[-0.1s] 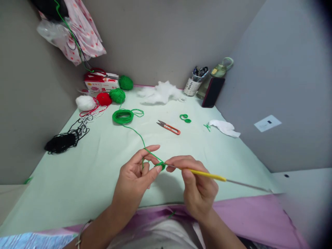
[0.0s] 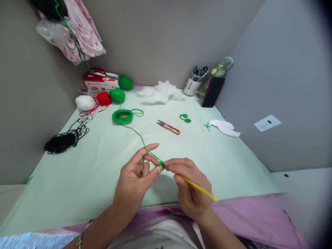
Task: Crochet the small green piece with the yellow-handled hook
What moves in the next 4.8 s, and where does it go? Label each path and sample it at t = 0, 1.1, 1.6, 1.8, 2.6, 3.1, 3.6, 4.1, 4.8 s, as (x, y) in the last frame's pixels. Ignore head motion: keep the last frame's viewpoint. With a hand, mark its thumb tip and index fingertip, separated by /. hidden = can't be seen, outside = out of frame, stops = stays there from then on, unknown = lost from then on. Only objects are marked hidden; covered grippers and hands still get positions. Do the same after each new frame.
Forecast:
yellow-handled crochet hook: (200, 188) (197, 163) (202, 174) (174, 199) (200, 158) (196, 165) (192, 156) (196, 163) (198, 195)
left hand: (164, 164)/(157, 145) (165, 164)/(166, 154) (161, 164)/(160, 153) (165, 164)/(158, 146) (164, 160)/(164, 152) (167, 161)/(160, 143) (165, 168)/(169, 150) (166, 165)/(162, 148) (166, 164)/(160, 147)
right hand: (172, 175)/(163, 169) (177, 160)/(169, 161) (179, 169)/(167, 166) (163, 177)/(153, 172) (183, 157)/(176, 158) (175, 163)/(169, 162) (183, 155)/(174, 161) (179, 162)/(170, 163) (171, 178)/(159, 173)

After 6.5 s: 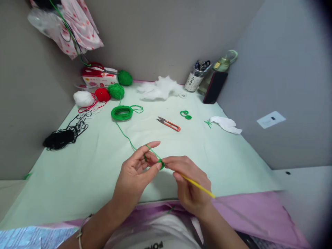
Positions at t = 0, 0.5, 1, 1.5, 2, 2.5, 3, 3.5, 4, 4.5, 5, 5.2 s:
yellow-handled crochet hook: (200, 187) (197, 166) (197, 158) (196, 154) (183, 199) (196, 153) (174, 200) (184, 188) (193, 160) (198, 160) (180, 193) (196, 158)
left hand: (164, 162)/(160, 145) (167, 160)/(165, 145) (165, 158)/(164, 148) (162, 161)/(162, 150) (163, 163)/(159, 147) (161, 161)/(161, 149) (162, 161)/(160, 145) (165, 161)/(162, 144) (163, 161)/(162, 147) (158, 161)/(158, 149) (158, 157)/(160, 143) (158, 157)/(158, 143)
right hand: (173, 173)/(162, 168) (174, 161)/(165, 160) (179, 156)/(171, 157) (183, 155)/(172, 158) (168, 172)/(156, 168) (183, 154)/(172, 158) (163, 174)/(152, 170) (166, 168)/(157, 163) (173, 156)/(166, 156) (182, 158)/(170, 159) (166, 169)/(154, 165) (177, 156)/(166, 159)

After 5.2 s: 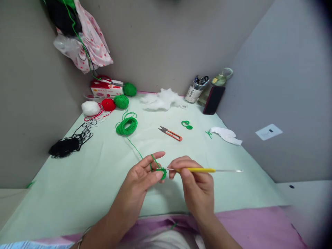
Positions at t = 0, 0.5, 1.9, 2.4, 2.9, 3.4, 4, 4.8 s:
yellow-handled crochet hook: (200, 170) (208, 178) (203, 172) (203, 180) (201, 173) (199, 203) (195, 167) (193, 213)
left hand: (164, 169)/(163, 154) (164, 166)/(164, 156) (161, 167)/(160, 155) (162, 166)/(164, 156) (163, 167)/(160, 156) (164, 170)/(157, 150) (166, 172)/(162, 154) (167, 173)/(159, 152)
right hand: (181, 168)/(172, 171) (184, 171)/(176, 169) (185, 170)/(174, 170) (178, 173)/(170, 169) (183, 169)/(175, 169) (175, 181)/(167, 175) (185, 165)/(177, 170) (170, 186)/(159, 181)

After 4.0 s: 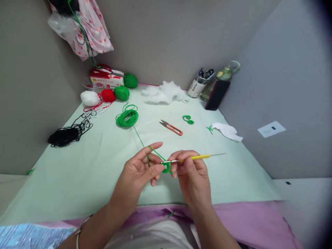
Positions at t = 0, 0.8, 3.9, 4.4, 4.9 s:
yellow-handled crochet hook: (197, 158) (193, 202) (161, 140) (161, 140) (188, 168)
small green crochet piece: (167, 167) (164, 165) (144, 141) (143, 141) (156, 165)
left hand: (167, 162)/(163, 145) (168, 164)/(160, 143) (147, 135)/(144, 138) (147, 136)/(144, 137) (157, 155)/(154, 158)
right hand: (187, 156)/(179, 160) (170, 176)/(160, 171) unknown

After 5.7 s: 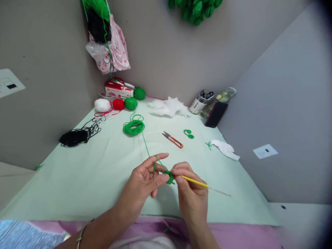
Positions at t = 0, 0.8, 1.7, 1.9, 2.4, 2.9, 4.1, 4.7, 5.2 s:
yellow-handled crochet hook: (196, 182) (196, 167) (205, 170) (209, 180) (209, 177) (213, 186) (202, 179) (201, 173) (209, 177)
small green crochet piece: (169, 177) (171, 179) (170, 174) (169, 173) (171, 174) (170, 175) (172, 175) (172, 176) (167, 168)
left hand: (174, 172)/(168, 155) (175, 175)/(175, 163) (172, 169)/(171, 161) (170, 172)/(171, 162) (171, 170)/(172, 161) (170, 171)/(171, 162) (175, 171)/(173, 159) (179, 177)/(177, 161) (173, 167)/(170, 156)
right hand: (176, 176)/(173, 173) (187, 166)/(180, 170) (194, 168)/(184, 172) (191, 173)/(180, 175) (194, 172)/(185, 175) (190, 178)/(180, 179) (182, 172)/(175, 172) (189, 168)/(181, 172) (185, 172)/(177, 169)

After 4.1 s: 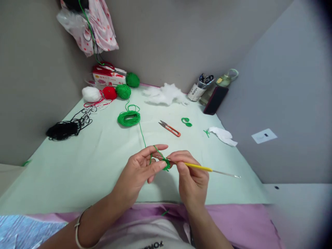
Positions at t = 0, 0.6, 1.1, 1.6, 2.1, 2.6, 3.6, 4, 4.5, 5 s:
yellow-handled crochet hook: (199, 167) (197, 161) (206, 164) (191, 157) (188, 138) (171, 132) (143, 157) (141, 162) stops
small green crochet piece: (167, 164) (167, 166) (161, 157) (164, 161) (164, 148) (163, 138) (160, 143) stops
left hand: (170, 160)/(168, 147) (173, 167)/(172, 150) (167, 156)/(165, 145) (169, 158)/(167, 143) (171, 140)/(165, 145) (167, 131)/(161, 135) (166, 141)/(159, 141) (166, 143)/(159, 143) (164, 142)/(158, 141) (165, 141)/(157, 140)
right hand: (177, 161)/(169, 161) (184, 157)/(176, 161) (180, 160)/(172, 158) (176, 154)/(171, 154) (169, 140)/(167, 138) (164, 138)/(163, 144) (166, 138)/(170, 143) (163, 136)/(166, 142) (168, 135)/(171, 140) (168, 133)/(169, 138)

